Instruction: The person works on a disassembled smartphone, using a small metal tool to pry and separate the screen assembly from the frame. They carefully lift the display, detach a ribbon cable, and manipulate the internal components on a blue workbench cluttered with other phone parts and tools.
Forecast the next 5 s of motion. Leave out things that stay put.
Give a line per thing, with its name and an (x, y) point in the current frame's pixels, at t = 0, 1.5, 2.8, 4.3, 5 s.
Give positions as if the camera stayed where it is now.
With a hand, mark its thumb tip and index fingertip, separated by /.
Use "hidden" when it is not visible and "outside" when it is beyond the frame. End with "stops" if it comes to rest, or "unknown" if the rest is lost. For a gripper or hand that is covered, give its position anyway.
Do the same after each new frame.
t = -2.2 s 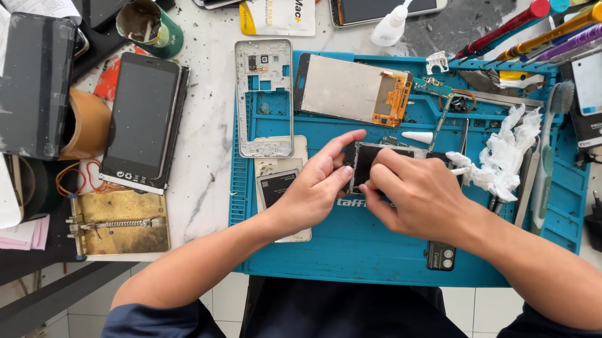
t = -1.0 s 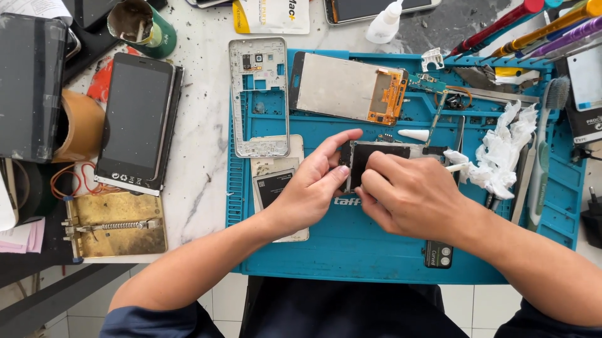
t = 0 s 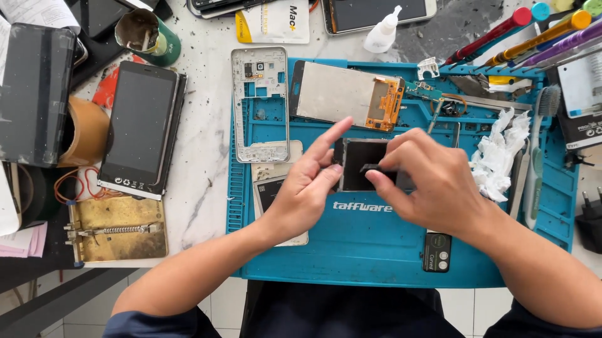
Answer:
phone midframe with black and silver plate: (374, 160) (322, 91) (319, 97) (329, 109) (321, 109)
small metal blade tool: (374, 168) (456, 101) hidden hidden outside
left hand: (332, 165)/(345, 122) (292, 144)/(272, 108) (309, 175)/(301, 112) (330, 169)/(329, 112) (313, 155)/(321, 107)
right hand: (379, 169)/(386, 167) (453, 101)/(453, 93) (452, 119)/(460, 80) unknown

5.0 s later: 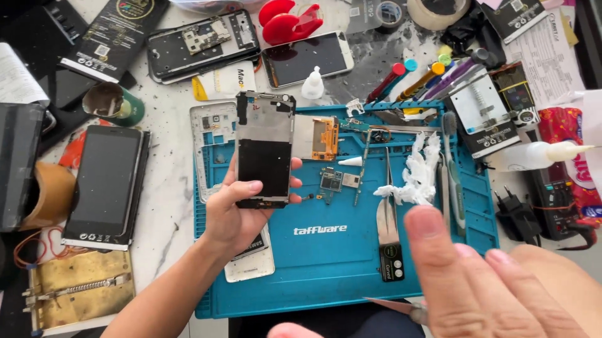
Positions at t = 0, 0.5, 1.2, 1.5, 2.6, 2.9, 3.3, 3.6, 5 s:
phone midframe with black and silver plate: (265, 148) (259, 154) (281, 153) (286, 155) (272, 175) (278, 186) (287, 180) (321, 187) (319, 211)
small metal blade tool: (409, 309) (389, 213) (372, 129) (355, 154) (354, 175) (360, 167) (359, 161) (374, 141) (349, 173)
left hand: (262, 187)/(267, 147) (258, 169)/(290, 143) (247, 155)/(300, 150) (257, 161)/(298, 150) (282, 212)/(294, 147) (287, 224)/(300, 153) (286, 219)/(288, 138) (252, 189)/(299, 175) (305, 205)/(319, 189)
right hand: (326, 322)/(426, 226) (340, 196)/(290, 121) (361, 133)/(344, 123) (345, 157)/(341, 131) (339, 174)/(335, 167) (341, 168)/(340, 158) (341, 172)/(336, 156) (361, 149)/(351, 139) (330, 188)/(324, 166)

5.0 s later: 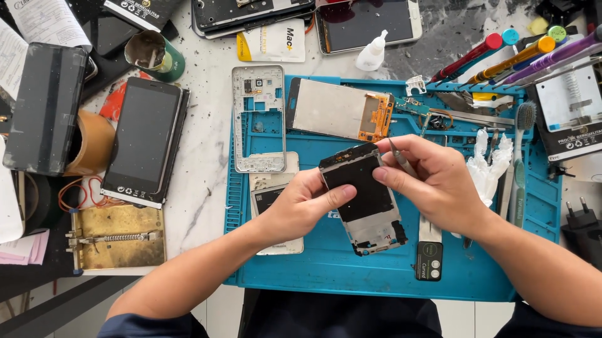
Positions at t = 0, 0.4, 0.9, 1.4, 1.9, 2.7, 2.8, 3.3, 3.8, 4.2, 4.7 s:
phone midframe with black and silver plate: (363, 199) (365, 192) (362, 191) (366, 195) (365, 192) (368, 212) (368, 215) (374, 203) (360, 194) (353, 193) (345, 193)
small metal blade tool: (404, 161) (398, 161) (399, 166) (413, 145) (410, 160) (404, 171) (404, 172) (399, 157) (364, 180) (359, 174) (437, 180)
left hand: (351, 191)/(366, 175) (352, 191)/(365, 172) (347, 181)/(358, 169) (357, 200)/(361, 182) (354, 198)/(361, 177) (360, 216)/(366, 204) (364, 223)/(370, 207) (353, 189)/(365, 156) (355, 193)/(365, 163) (354, 191)/(366, 165) (356, 188)/(364, 170)
right hand: (379, 176)/(375, 150) (379, 168)/(373, 160) (376, 184)/(368, 153) (397, 144)/(375, 151) (388, 172)/(372, 162) (378, 179)/(389, 194) (379, 176)/(380, 194) (379, 164)/(371, 144) (360, 186)/(359, 178) (357, 172)/(360, 174) (348, 170)/(360, 180)

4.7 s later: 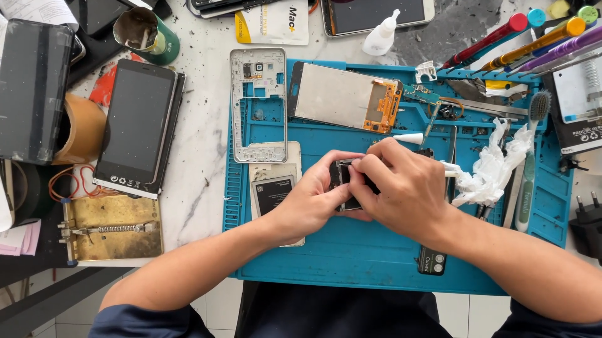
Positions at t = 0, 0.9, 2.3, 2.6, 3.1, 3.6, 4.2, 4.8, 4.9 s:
small metal blade tool: (448, 174) (445, 171) (445, 162) (445, 165) (446, 159) (447, 162) (448, 166) (445, 167) (446, 161)

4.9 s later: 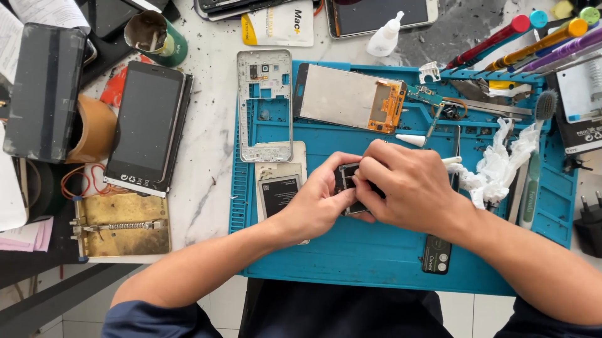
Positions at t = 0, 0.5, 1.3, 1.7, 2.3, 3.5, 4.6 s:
left hand: (362, 188)/(372, 162) (363, 191)/(373, 165) (362, 190)/(372, 163) (361, 190)/(372, 162) (363, 195)/(375, 167) (363, 206)/(374, 164) (364, 205)/(375, 164)
right hand: (361, 171)/(374, 183) (362, 174)/(374, 184) (361, 179)/(374, 187) (362, 174)/(375, 184) (361, 182)/(373, 188) (362, 176)/(376, 185) (361, 187)/(375, 191)

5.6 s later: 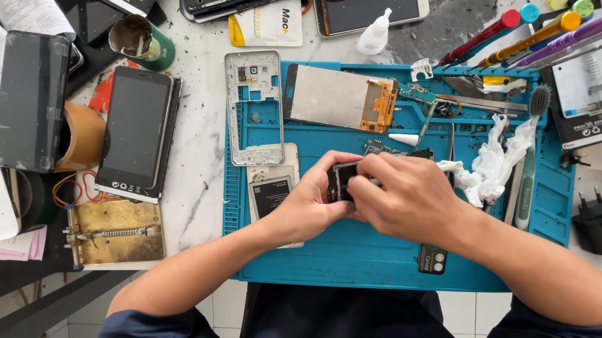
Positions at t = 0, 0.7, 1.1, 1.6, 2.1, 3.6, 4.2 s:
phone midframe with black and silver plate: (345, 181) (367, 175) (358, 188) (366, 148) (369, 144) (375, 161) (374, 177)
small metal blade tool: (448, 166) (381, 146) (383, 176) (426, 156) (427, 153) (428, 158) (423, 163)
left hand: (356, 203)/(366, 160) (324, 144)/(355, 147) (318, 152)/(347, 164) (297, 139)/(308, 122) (302, 126)/(302, 113) (289, 134)/(289, 131) (374, 175)/(372, 135)
right hand: (350, 188)/(363, 191) (380, 158)/(384, 152) (375, 174)/(367, 162) (398, 147)/(390, 144) (399, 145)/(393, 144) (405, 147)/(397, 141) (397, 154)/(388, 154)

